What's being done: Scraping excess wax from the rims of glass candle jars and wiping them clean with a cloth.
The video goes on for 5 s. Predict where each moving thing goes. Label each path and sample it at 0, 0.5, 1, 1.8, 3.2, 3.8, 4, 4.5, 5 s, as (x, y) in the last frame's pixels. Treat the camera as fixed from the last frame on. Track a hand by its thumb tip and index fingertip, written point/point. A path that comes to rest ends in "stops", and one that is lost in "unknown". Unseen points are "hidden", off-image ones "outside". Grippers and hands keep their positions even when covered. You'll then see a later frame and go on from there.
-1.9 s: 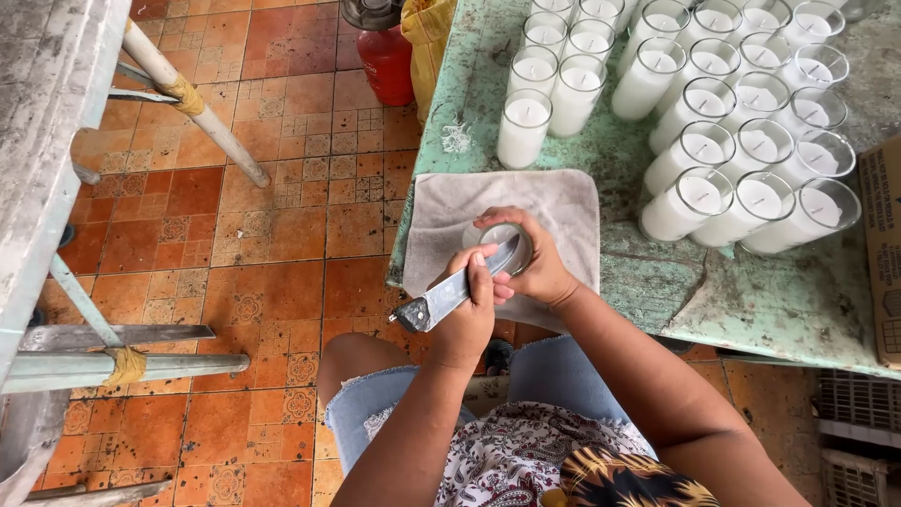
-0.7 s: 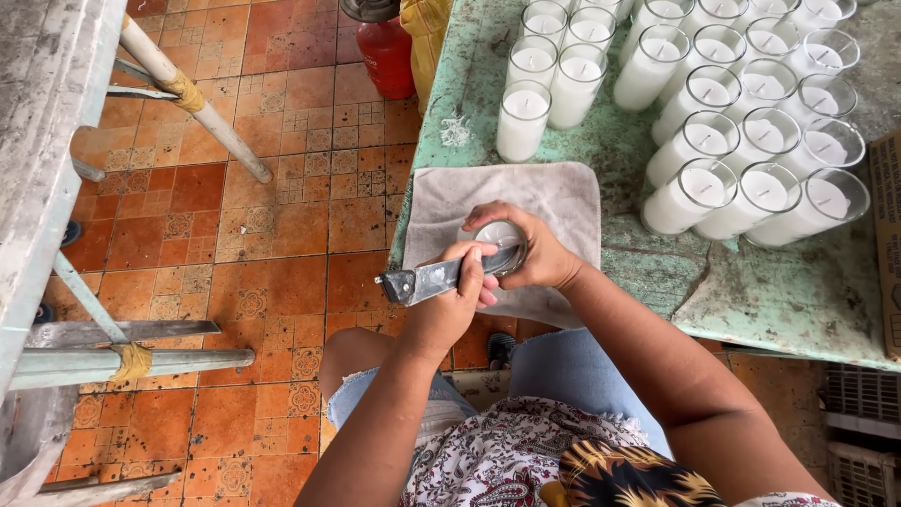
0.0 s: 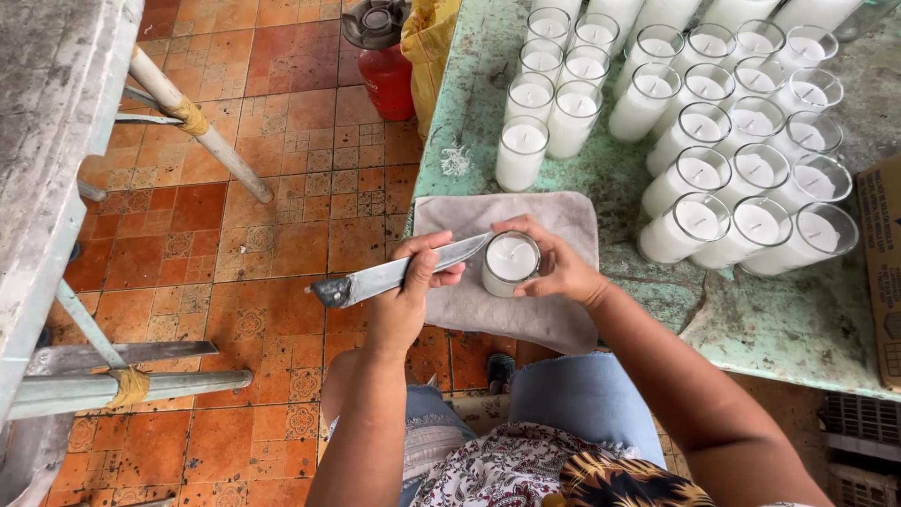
black-handled knife: (397, 272) (440, 254) (446, 250) (412, 272) (440, 272) (429, 264) (337, 272) (260, 326) (314, 315)
glass jar with white candle: (510, 263) (505, 270) (504, 270) (491, 269) (511, 286) (505, 282) (499, 268) (451, 176) (498, 257)
left hand: (428, 251)/(445, 233) (493, 245)/(497, 237) (497, 247)/(501, 239) (458, 265)/(460, 261) (482, 278)/(482, 283) (473, 262)/(477, 266) (383, 248)/(392, 239) (281, 295)/(297, 284) (340, 283)/(348, 272)
right hand: (513, 300)/(497, 232) (525, 290)/(509, 235) (524, 297)/(508, 236) (491, 309)/(471, 258) (501, 326)/(493, 262) (493, 318)/(491, 256) (482, 279)/(481, 234) (463, 139)/(440, 162) (467, 288)/(499, 229)

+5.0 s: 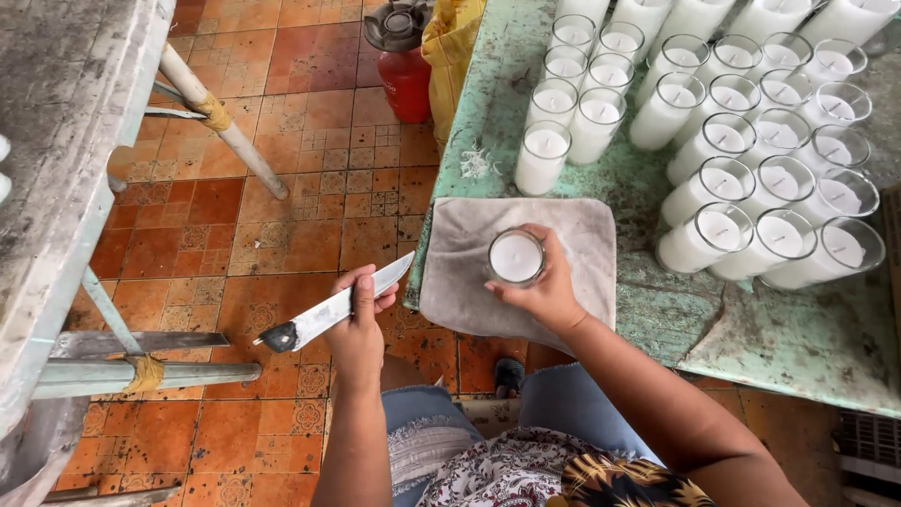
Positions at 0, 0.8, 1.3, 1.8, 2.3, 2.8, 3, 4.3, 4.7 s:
black-handled knife: (335, 308) (363, 308) (463, 269) (488, 271) (464, 269) (453, 248) (415, 242) (382, 311) (450, 291)
left hand: (361, 278)/(369, 268) (395, 280)/(398, 266) (506, 253)/(505, 242) (514, 249)/(513, 239) (508, 247)/(514, 240) (506, 236)/(512, 228) (471, 233)/(473, 226) (393, 260)/(394, 246) (498, 255)/(500, 241)
right hand: (485, 288)/(519, 231) (496, 293)/(524, 220) (490, 294)/(523, 236) (489, 295)/(522, 238) (495, 296)/(515, 235) (503, 298)/(515, 223) (504, 299)/(519, 219) (481, 276)/(512, 220) (487, 280)/(511, 221)

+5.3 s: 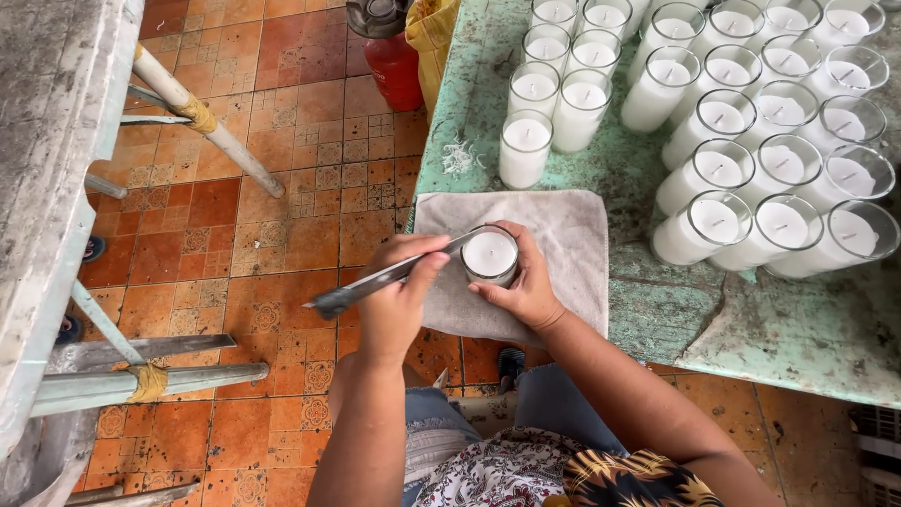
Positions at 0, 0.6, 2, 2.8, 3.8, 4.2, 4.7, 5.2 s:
black-handled knife: (389, 275) (271, 319) (355, 308) (448, 303) (447, 299) (441, 298) (440, 294) (436, 293)
glass jar with white candle: (490, 258) (465, 231) (497, 264) (517, 260) (504, 260) stops
left hand: (444, 250)/(446, 238) (281, 286)/(288, 263) (384, 282)/(394, 263) (483, 279)/(494, 264) (484, 267)/(484, 245) (478, 263)/(481, 245) stops
right hand: (466, 288)/(489, 226) (474, 190)/(442, 208) (485, 297)/(503, 226) (486, 295)/(533, 237) (475, 289)/(524, 238) (480, 293)/(510, 234) (473, 291)/(507, 229) (470, 304)/(507, 230)

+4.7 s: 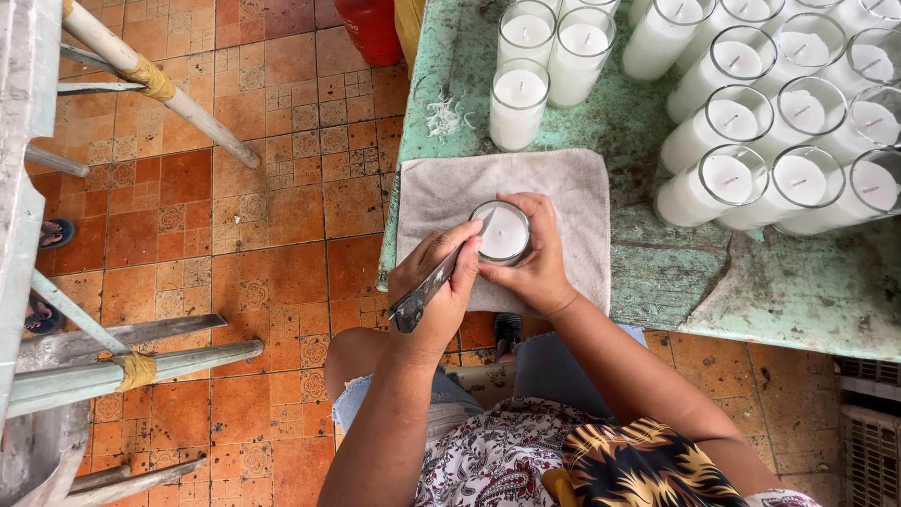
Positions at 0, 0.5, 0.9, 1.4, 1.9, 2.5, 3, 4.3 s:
black-handled knife: (436, 279) (432, 277) (431, 275) (430, 275) (431, 275) (439, 276) (441, 276) (291, 305)
glass jar with white candle: (500, 234) (499, 234) (498, 234) (495, 234) (495, 233) (497, 230) (497, 230) (461, 200)
left hand: (476, 239)/(481, 219) (472, 236)/(477, 219) (473, 234)/(478, 219) (473, 233)/(478, 216) (469, 235)/(474, 218) (477, 236)/(484, 218) (480, 234)/(487, 219) (310, 271)/(320, 246)
right hand: (471, 268)/(506, 198) (468, 283)/(506, 199) (481, 271)/(507, 183) (472, 269)/(499, 188) (469, 268)/(501, 200) (476, 269)/(507, 198) (475, 267)/(496, 193) (459, 179)/(445, 171)

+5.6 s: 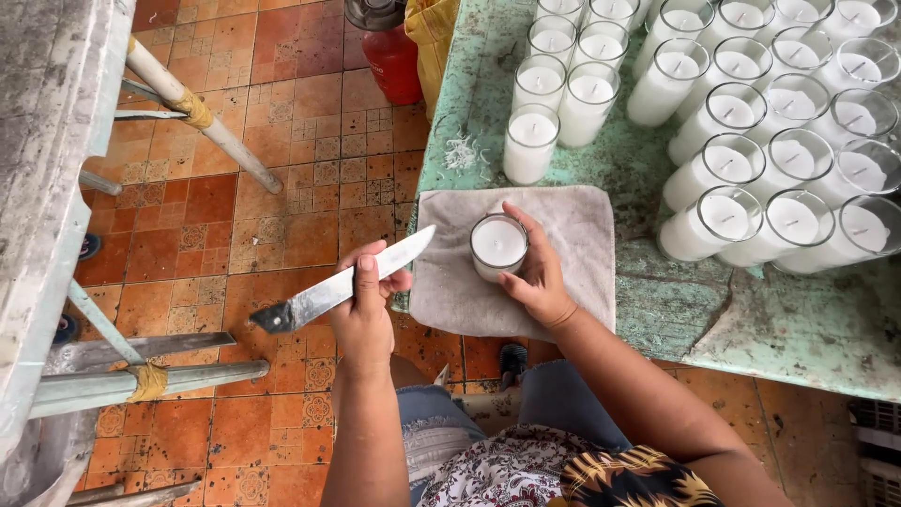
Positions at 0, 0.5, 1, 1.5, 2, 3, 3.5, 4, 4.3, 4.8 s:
black-handled knife: (338, 287) (419, 281) (442, 279) (448, 282) (447, 277) (431, 247) (405, 267) (435, 269) (384, 259) (320, 294)
glass jar with white candle: (498, 248) (508, 247) (511, 251) (505, 250) (501, 251) (497, 257) (494, 257) (497, 259) (496, 259) (463, 199)
left hand: (364, 257)/(379, 241) (461, 257)/(469, 241) (471, 253)/(480, 237) (479, 254)/(490, 241) (480, 253)/(492, 246) (466, 251)/(476, 253) (463, 257)/(465, 235) (489, 252)/(497, 238) (441, 247)/(446, 230) (345, 264)/(355, 244)
right hand: (494, 275)/(510, 206) (480, 277)/(517, 215) (480, 285)/(512, 212) (482, 288)/(509, 220) (480, 291)/(500, 223) (480, 295)/(473, 233) (503, 283)/(484, 209) (499, 296)/(498, 206) (507, 293)/(504, 208) (475, 170)/(443, 187)

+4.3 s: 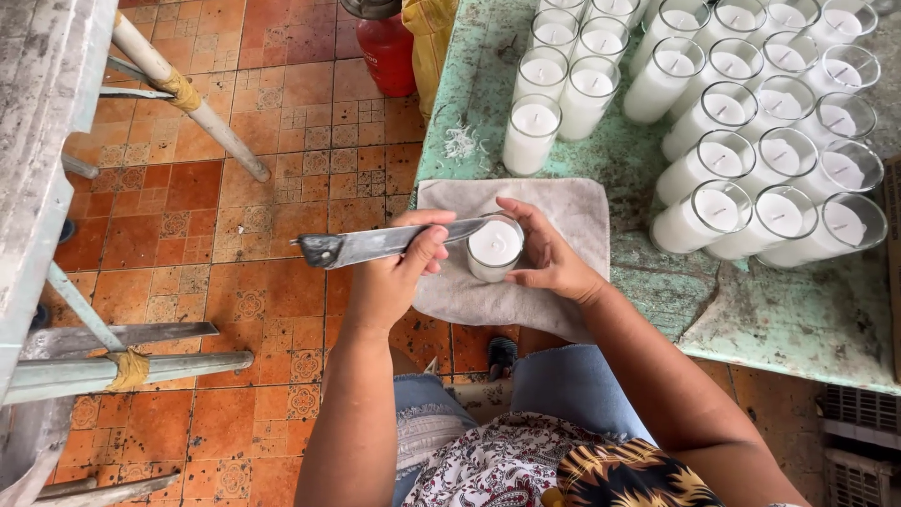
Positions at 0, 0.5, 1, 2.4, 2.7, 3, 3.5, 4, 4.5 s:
black-handled knife: (387, 242) (320, 276) (309, 285) (320, 279) (329, 302) (369, 299) (402, 285) (395, 253) (382, 249)
glass jar with white candle: (494, 248) (463, 187) (488, 238) (477, 252) (475, 259) (462, 271) (454, 279) (450, 288) (448, 290)
left hand: (444, 231)/(449, 215) (347, 246)/(356, 228) (319, 259)/(347, 235) (350, 253)/(362, 246) (368, 278)/(380, 275) (423, 279)/(425, 273) (439, 276)/(429, 280) (433, 258)/(425, 271) (425, 254)/(419, 273)
right hand: (505, 281)/(503, 198) (477, 158)/(443, 176) (470, 275)/(477, 205) (487, 292)/(459, 238) (480, 298)/(456, 233) (471, 307)/(449, 245) (468, 310)/(442, 252) stops

